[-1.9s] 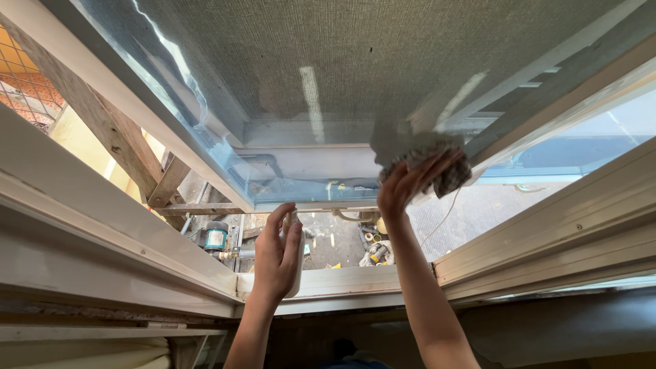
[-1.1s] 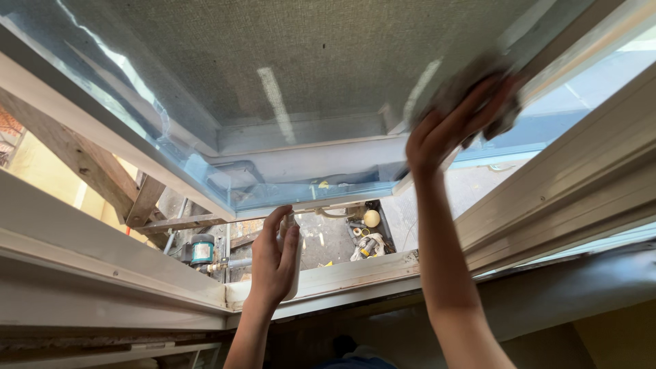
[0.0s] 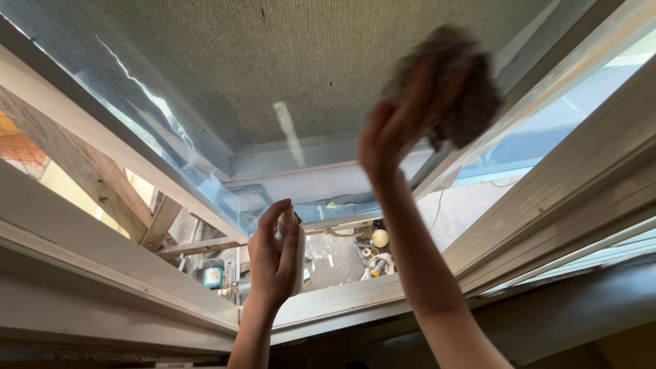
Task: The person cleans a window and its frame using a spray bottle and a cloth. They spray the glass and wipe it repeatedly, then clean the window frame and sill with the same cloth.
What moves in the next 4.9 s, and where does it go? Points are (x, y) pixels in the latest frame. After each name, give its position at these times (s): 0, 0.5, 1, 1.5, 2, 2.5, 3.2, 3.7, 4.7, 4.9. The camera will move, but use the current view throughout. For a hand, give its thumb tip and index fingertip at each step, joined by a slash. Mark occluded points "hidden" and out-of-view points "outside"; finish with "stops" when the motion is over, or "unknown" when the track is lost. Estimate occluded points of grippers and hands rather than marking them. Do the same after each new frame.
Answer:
small white spray bottle: (292, 249) (261, 234) (260, 227) (219, 309) outside outside outside outside outside outside
checked cleaning cloth: (448, 88) (451, 115) (364, 149) (361, 96) (336, 59) (352, 130) (360, 99) (251, 162) (403, 71) (265, 98)
left hand: (293, 226)/(289, 203) (275, 198)/(265, 166) (266, 175)/(251, 132) (222, 242)/(200, 204) outside/(0, 347) (15, 345)/(3, 348) outside outside/(2, 365) (51, 329)/(11, 341) (55, 321)/(12, 313)
right hand: (400, 112)/(431, 82) (379, 119)/(385, 101) (329, 158)/(320, 143) (323, 118)/(300, 89) (275, 80)/(277, 24) (319, 152)/(301, 125) (316, 121)/(296, 91) (233, 176)/(176, 181) (336, 67)/(355, 16) (232, 113)/(193, 75)

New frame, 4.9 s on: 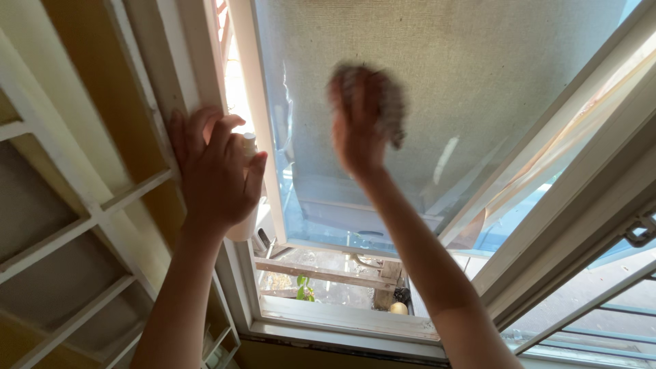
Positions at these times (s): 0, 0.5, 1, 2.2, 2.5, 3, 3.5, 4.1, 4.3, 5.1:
small white spray bottle: (243, 184) (252, 181) (254, 177) (249, 168) (255, 163) (253, 166) (256, 163) (262, 168) (261, 168) (261, 174)
checked cleaning cloth: (369, 103) (478, 122) (384, 150) (404, 108) (461, 154) (392, 160) (435, 147) (446, 155) (358, 152) (325, 177)
left hand: (265, 152)/(245, 145) (273, 146)/(248, 152) (259, 137)/(244, 155) (267, 144)/(244, 143) (269, 140)/(249, 140) (271, 145)/(246, 144) stops
right hand: (344, 108)/(338, 78) (441, 117)/(464, 91) (363, 160)/(353, 136) (362, 116)/(371, 88) (424, 151)/(442, 127) (363, 169)/(363, 149) (401, 144)/(426, 125) (417, 148)/(444, 132) (330, 160)/(333, 137) (303, 184)/(292, 168)

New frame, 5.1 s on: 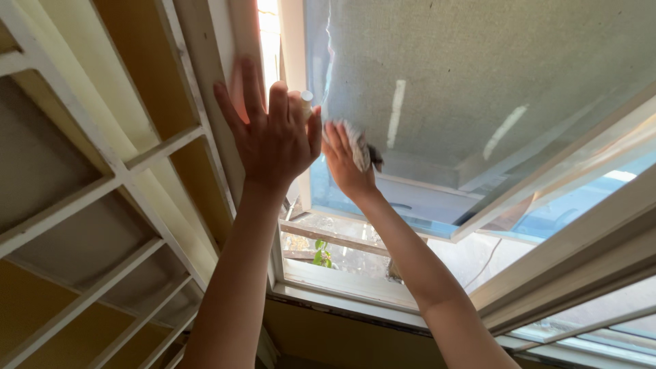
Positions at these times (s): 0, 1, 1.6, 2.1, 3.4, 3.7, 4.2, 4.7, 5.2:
checked cleaning cloth: (355, 148) (426, 184) (403, 177) (429, 126) (520, 145) (429, 131) (535, 114) (466, 156) (450, 62)
right hand: (331, 153)/(322, 136) (405, 178)/(401, 175) (383, 182)/(372, 164) (392, 124)/(414, 102) (495, 136)/(540, 127) (399, 136)/(413, 115) (488, 106)/(520, 89) (436, 156)/(449, 133) (394, 71)/(414, 38)

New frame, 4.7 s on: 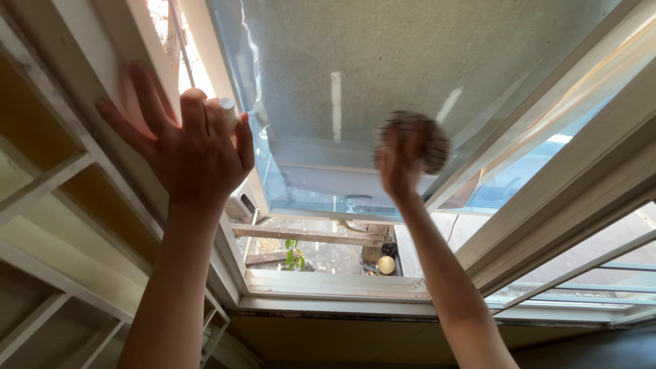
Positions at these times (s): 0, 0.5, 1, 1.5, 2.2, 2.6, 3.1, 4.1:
checked cleaning cloth: (415, 142) (381, 50) (453, 60) (350, 146) (311, 170) (400, 135) (386, 179) (425, 124)
right hand: (387, 146)/(396, 121) (326, 64)/(339, 28) (390, 73)/(421, 40) (328, 157)/(314, 133) (297, 173)/(274, 161) (369, 133)/(393, 114) (372, 187)/(366, 166) (393, 121)/(423, 101)

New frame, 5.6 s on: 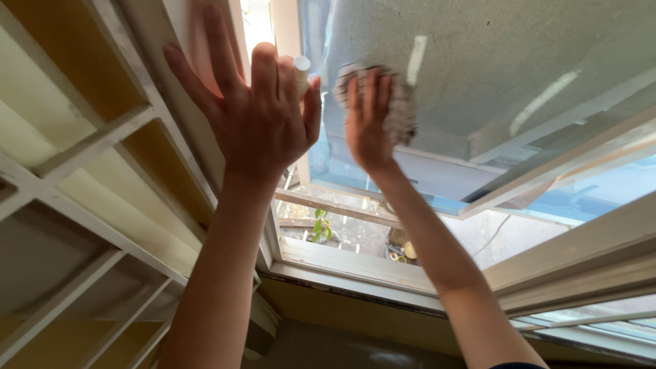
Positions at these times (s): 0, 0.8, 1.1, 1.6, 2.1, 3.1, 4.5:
small white spray bottle: (291, 108) (281, 107) (285, 104) (301, 107) (299, 107) (293, 119) (282, 136)
checked cleaning cloth: (377, 104) (547, 132) (462, 42) outside (571, 86) outside outside
left hand: (309, 76)/(277, 73) (302, 81)/(270, 77) (303, 74)/(271, 75) (324, 77)/(288, 73) (314, 74)/(279, 67) (317, 80)/(279, 83) (303, 94)/(268, 95)
right hand: (353, 109)/(354, 87) (491, 124)/(519, 100) (407, 52)/(430, 8) (617, 22)/outside (509, 84)/(551, 46) outside outside

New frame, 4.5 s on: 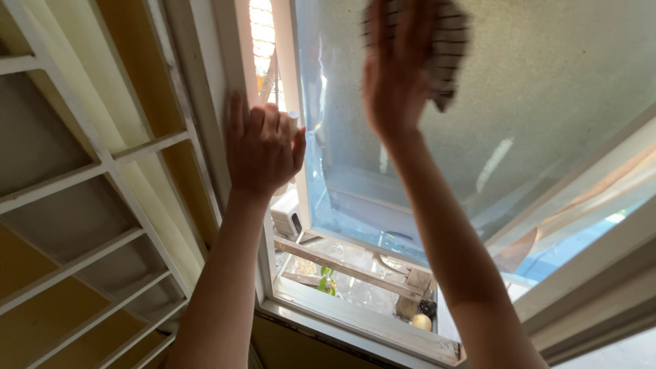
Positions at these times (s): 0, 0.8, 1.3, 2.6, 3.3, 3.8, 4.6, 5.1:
small white spray bottle: (286, 154) (287, 151) (293, 144) (293, 151) (291, 157) (294, 146) (299, 146) (292, 150)
checked cleaning cloth: (420, 41) (418, 38) (553, 128) (397, 102) (354, 119) (453, 87) (472, 125) (472, 207)
right hand: (378, 49)/(382, 4) (387, 50)/(383, 6) (472, 114)/(490, 79) (377, 109)/(352, 87) (339, 126)/(314, 103) (420, 93)/(426, 55) (445, 123)/(455, 93) (444, 204)/(450, 184)

